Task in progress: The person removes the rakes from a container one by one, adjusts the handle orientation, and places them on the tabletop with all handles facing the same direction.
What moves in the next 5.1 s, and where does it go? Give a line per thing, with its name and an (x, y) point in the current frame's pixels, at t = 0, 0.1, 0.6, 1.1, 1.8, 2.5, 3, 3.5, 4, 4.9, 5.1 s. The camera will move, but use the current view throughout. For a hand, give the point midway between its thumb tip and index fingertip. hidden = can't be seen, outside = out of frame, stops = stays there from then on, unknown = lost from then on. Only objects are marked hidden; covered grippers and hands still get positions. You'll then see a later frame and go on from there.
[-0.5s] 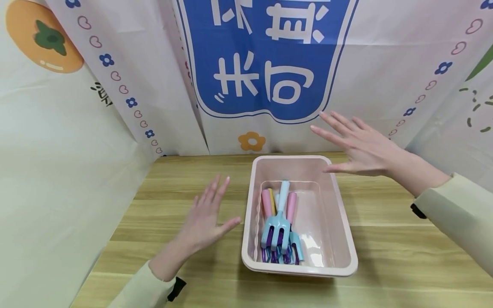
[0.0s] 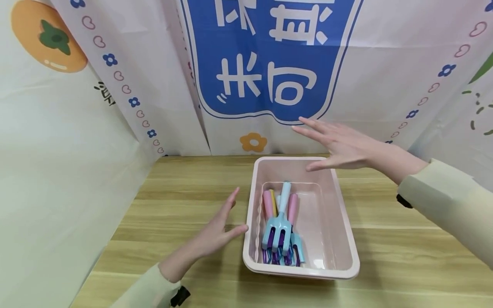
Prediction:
light blue toy rake: (281, 216) (281, 216) (281, 216) (281, 216) (281, 216) (295, 223) (296, 224) (297, 225) (299, 225) (312, 199) (326, 190)
left hand: (236, 205) (239, 205) (250, 207) stops
right hand: (293, 149) (289, 150) (281, 166) (277, 183) (273, 204) (289, 221) (291, 223) (294, 218) (300, 220) (317, 197) (331, 190)

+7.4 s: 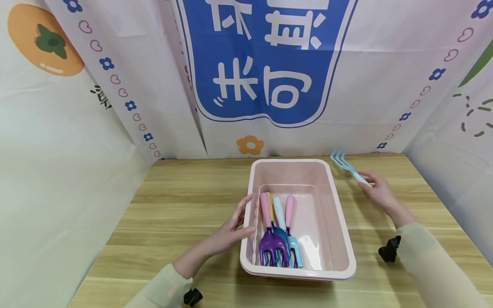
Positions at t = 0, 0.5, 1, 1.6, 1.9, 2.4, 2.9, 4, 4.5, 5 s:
light blue toy rake: (352, 171) (346, 174) (345, 179) (342, 178) stops
right hand: (351, 177) (344, 178) (341, 184) (337, 181) (340, 176) (344, 164) (324, 161) (271, 212) (276, 224) (284, 225)

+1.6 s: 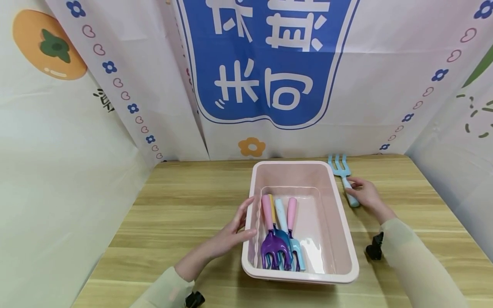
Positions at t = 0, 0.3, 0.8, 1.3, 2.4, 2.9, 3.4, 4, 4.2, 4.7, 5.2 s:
light blue toy rake: (286, 232) (286, 232) (286, 232) (286, 232) (286, 232) (288, 232) (294, 235) (304, 237) stops
right hand: (339, 183) (342, 178) (346, 166) (326, 163) (273, 214) (278, 226) (286, 227) (297, 230) (299, 229) (303, 228) (303, 227)

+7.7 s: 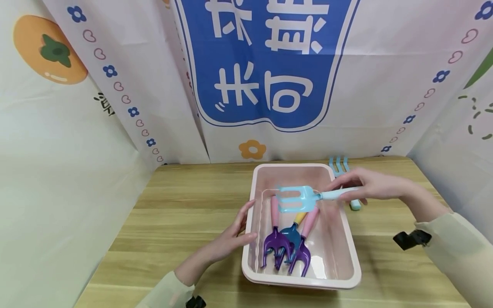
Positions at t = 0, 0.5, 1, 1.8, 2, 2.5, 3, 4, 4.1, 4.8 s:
light blue toy rake: (319, 197) (340, 191) (359, 185) (374, 174) (375, 173) (376, 174) (376, 177) (371, 180) stops
right hand: (325, 196) (348, 194) (365, 190) (372, 180) (372, 179) (373, 179) (372, 181) (367, 183) stops

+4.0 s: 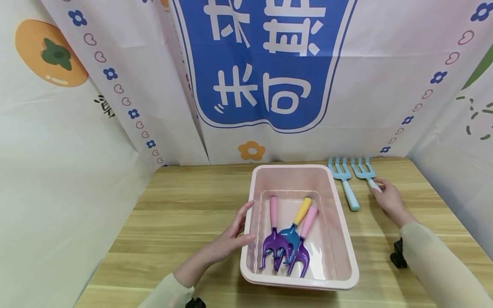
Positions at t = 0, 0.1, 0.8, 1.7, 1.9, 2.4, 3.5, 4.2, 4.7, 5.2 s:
teal rake with yellow handle: (294, 227) (294, 227) (294, 227) (294, 227) (294, 227) (294, 227) (294, 227) (296, 227) (300, 228) (305, 229)
right hand: (366, 184) (365, 184) (363, 184) (367, 173) (362, 173) (332, 179) (281, 215) (288, 224) (294, 226) (298, 222)

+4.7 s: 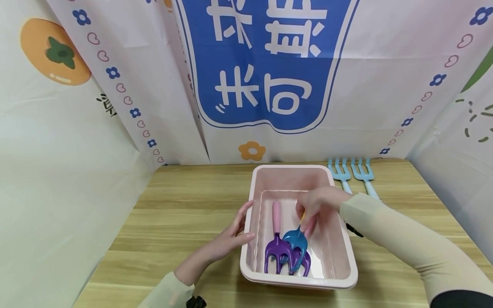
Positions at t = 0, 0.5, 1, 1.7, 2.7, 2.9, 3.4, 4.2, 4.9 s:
teal rake with yellow handle: (300, 228) (304, 229) (304, 230) (310, 226) (316, 219) (316, 213) (319, 204) (354, 181) (381, 176)
right hand: (294, 225) (298, 221) (300, 224) (308, 220) (318, 212) (319, 209) (322, 206) (356, 188) (379, 185)

